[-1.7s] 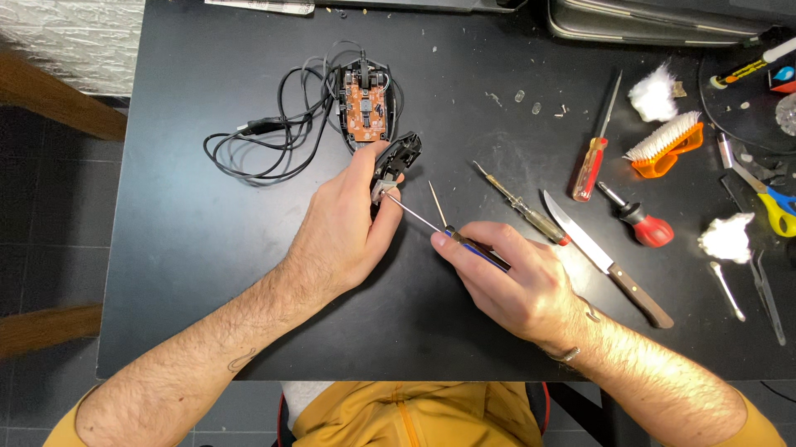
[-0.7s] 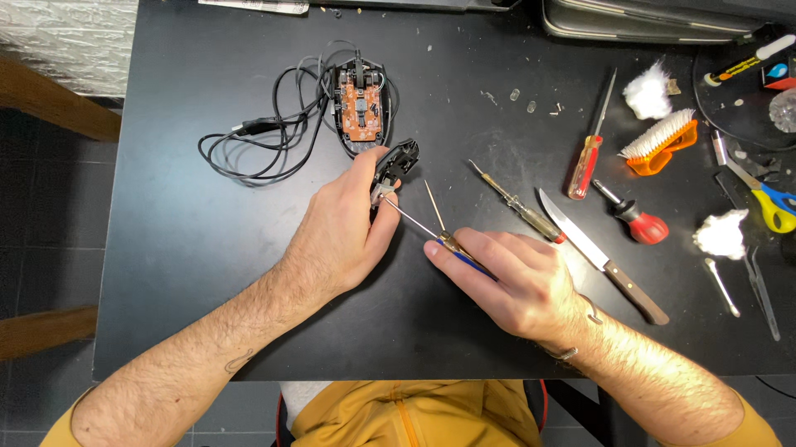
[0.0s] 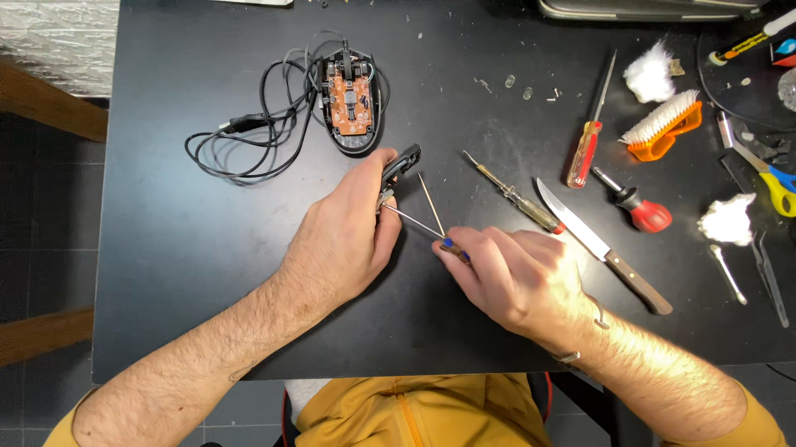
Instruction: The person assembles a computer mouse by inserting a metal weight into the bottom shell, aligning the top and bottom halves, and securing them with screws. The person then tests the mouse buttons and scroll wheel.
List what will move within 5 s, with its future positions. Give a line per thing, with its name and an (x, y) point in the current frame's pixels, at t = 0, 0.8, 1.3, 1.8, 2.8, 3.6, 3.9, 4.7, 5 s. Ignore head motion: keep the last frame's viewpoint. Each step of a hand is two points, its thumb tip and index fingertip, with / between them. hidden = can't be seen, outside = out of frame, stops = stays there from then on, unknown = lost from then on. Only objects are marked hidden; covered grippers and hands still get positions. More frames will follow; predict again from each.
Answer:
blue-handled screwdriver: (449, 243) (448, 251) (450, 248) (453, 247) (420, 238) (425, 233) (455, 256) (459, 247) (452, 252)
left hand: (387, 198)/(394, 151) (388, 205)/(392, 145) (387, 205)/(391, 151) (384, 215)/(391, 160) (373, 215)/(395, 163) (377, 215)/(396, 162) (383, 208)/(400, 155) (376, 207)/(390, 149) (373, 205)/(394, 153)
right hand: (448, 250)/(455, 230) (441, 252)/(459, 242) (440, 253)/(460, 239) (433, 255)/(462, 249) (437, 265)/(418, 231) (440, 261)/(425, 230) (427, 274)/(441, 240) (434, 256)/(450, 238) (433, 255)/(436, 284)

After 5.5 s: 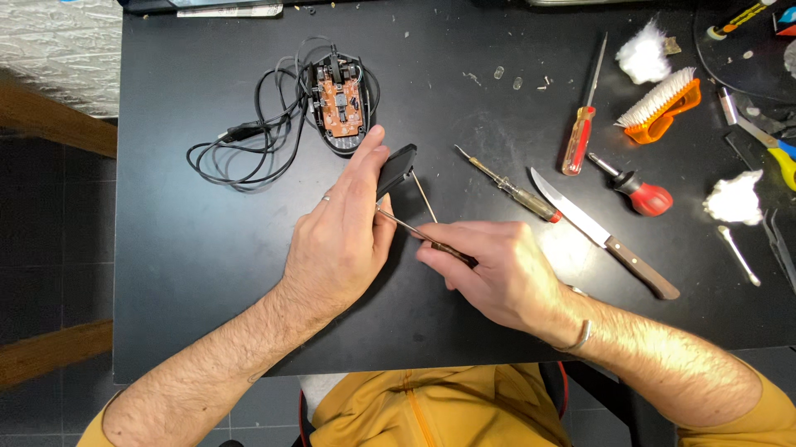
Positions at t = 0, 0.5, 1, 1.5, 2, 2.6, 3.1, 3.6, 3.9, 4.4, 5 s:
black mouse top shell with metal weight: (394, 170) (386, 172) (395, 191) (406, 204) (360, 163) (420, 213) (435, 228) (464, 223) (481, 194) (495, 184) (488, 196)
wired mouse base with orange circuit board: (341, 103) (341, 103) (341, 103) (341, 103) (341, 103) (341, 103) (341, 103) (341, 103) (334, 106) (342, 75) (333, 80)
blue-handled screwdriver: (439, 246) (444, 244) (483, 222) (459, 253) (463, 181) (469, 192) (445, 177) stops
left hand: (367, 200)/(380, 152) (382, 202)/(380, 142) (388, 186)/(415, 156) (382, 195)/(417, 158) (330, 150)/(370, 114) (411, 224)/(421, 137) (425, 259)/(440, 152) (408, 206)/(403, 134) (349, 121)/(302, 77) (383, 79)/(315, 85) (383, 79)/(337, 87)
right hand: (422, 255)/(416, 235) (426, 253)/(408, 235) (447, 224)/(445, 207) (447, 238)/(423, 221) (469, 202)/(467, 181) (481, 198)/(470, 183) (461, 212)/(422, 224) (494, 184)/(430, 201) (516, 182)/(446, 168) (528, 178)/(474, 159) (513, 192)/(467, 167)

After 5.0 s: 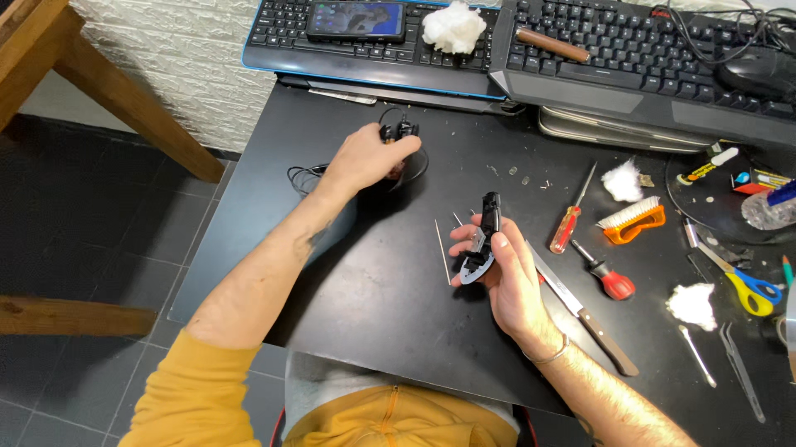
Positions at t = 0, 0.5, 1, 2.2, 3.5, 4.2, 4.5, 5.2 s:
black mouse top shell with metal weight: (484, 238) (479, 234) (460, 238) stops
wired mouse base with orange circuit board: (399, 147) (400, 191) (409, 198) (435, 211) (436, 216) (440, 223) (443, 223) (447, 225)
left hand: (431, 151)/(399, 153) (415, 177)/(416, 173) (389, 167)/(427, 154) (433, 252)/(455, 198) (436, 256)/(450, 196) (438, 263)/(452, 198) (442, 262)/(453, 199) (447, 263)/(456, 199)
right hand: (500, 235)/(474, 219) (494, 232)/(470, 213) (453, 257)/(456, 219) (451, 266)/(480, 211) (460, 267)/(472, 214) (452, 274)/(471, 214) stops

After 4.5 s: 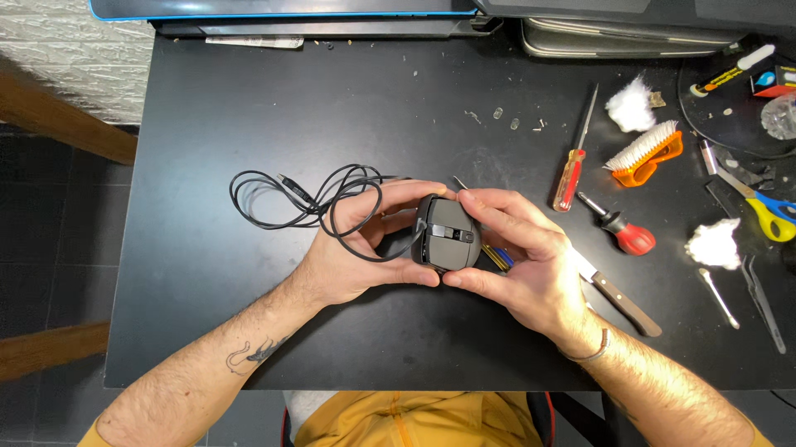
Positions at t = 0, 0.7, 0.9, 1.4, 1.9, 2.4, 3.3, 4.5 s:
wired mouse base with orange circuit board: (429, 232) (433, 233) (431, 231) (433, 235) (435, 242) (429, 242) (440, 255) (438, 239)
left hand: (436, 283)/(437, 191) (442, 281)/(441, 189) (444, 274)/(437, 189) (446, 282)/(447, 193) (448, 292)/(451, 199) (436, 274)/(436, 186) (433, 272)/(419, 217) (433, 280)/(414, 154)
right hand: (448, 281)/(462, 200) (453, 282)/(463, 201) (454, 282)/(460, 200) (452, 281)/(461, 204) (445, 286)/(468, 206) (435, 280)/(467, 202) (444, 267)/(483, 203) (480, 250)/(466, 213)

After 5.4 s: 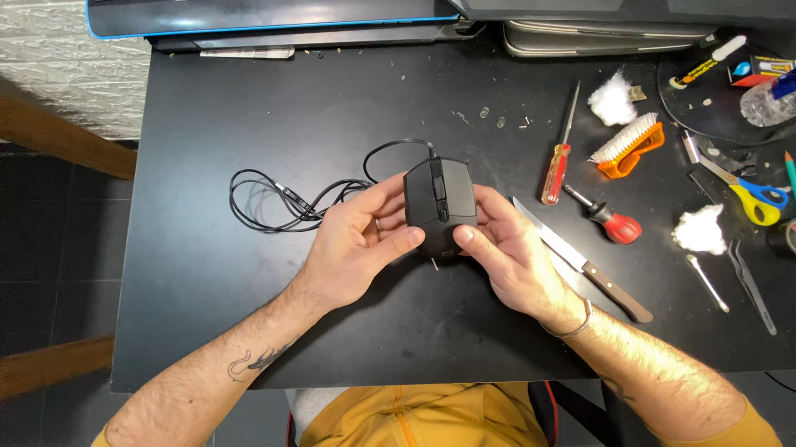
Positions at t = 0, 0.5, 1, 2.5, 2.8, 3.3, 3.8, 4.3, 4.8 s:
black mouse top shell with metal weight: (440, 207) (423, 218) (404, 238) (425, 223) (431, 220) (429, 221) (428, 221) (430, 228) (428, 228)
wired mouse base with orange circuit board: (440, 211) (423, 221) (404, 238) (425, 224) (428, 224) (425, 224) (424, 225) (426, 232) (424, 232)
left hand: (423, 236)/(424, 173) (405, 208)/(416, 182) (406, 224)/(403, 198) (393, 215)/(418, 170) (407, 229)/(413, 163) (423, 255)/(416, 163) (419, 255)/(413, 163) (420, 253)/(414, 165) (412, 232)/(414, 168)
right hand: (462, 228)/(446, 194) (439, 244)/(430, 206) (422, 267)/(425, 221) (453, 232)/(432, 209) (462, 216)/(419, 207) (462, 218)/(425, 206) (462, 219)/(428, 206) (462, 217)/(421, 221) (460, 218)/(419, 222)

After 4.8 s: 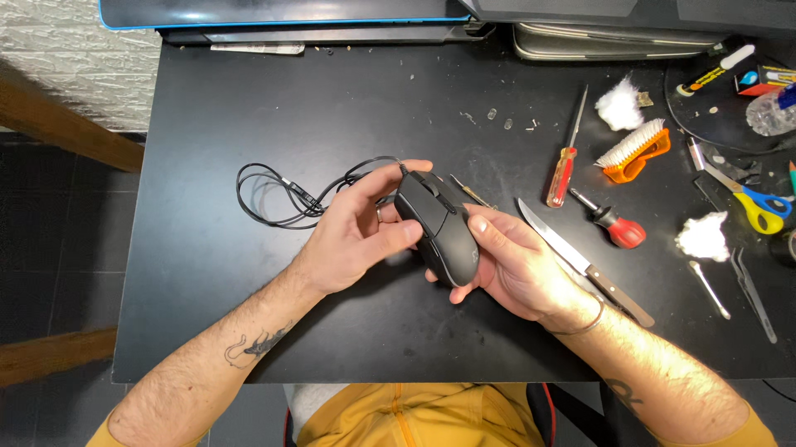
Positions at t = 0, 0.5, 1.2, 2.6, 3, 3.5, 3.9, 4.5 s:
black mouse top shell with metal weight: (438, 228) (435, 228) (451, 253) (364, 200) (368, 210) stops
wired mouse base with orange circuit board: (434, 232) (432, 232) (448, 259) (368, 202) (373, 211) stops
left hand: (422, 231)/(426, 169) (433, 259)/(427, 172) (430, 254)/(444, 226) (381, 194)/(392, 175) (382, 206)/(390, 190) (382, 210)/(388, 195) stops
right hand: (470, 219)/(429, 222) (468, 222)/(428, 218) (470, 215)/(426, 230) (555, 160)/(553, 151) (538, 139)/(533, 130) (532, 128)/(540, 129) (535, 139)/(537, 139) (536, 139)/(529, 134)

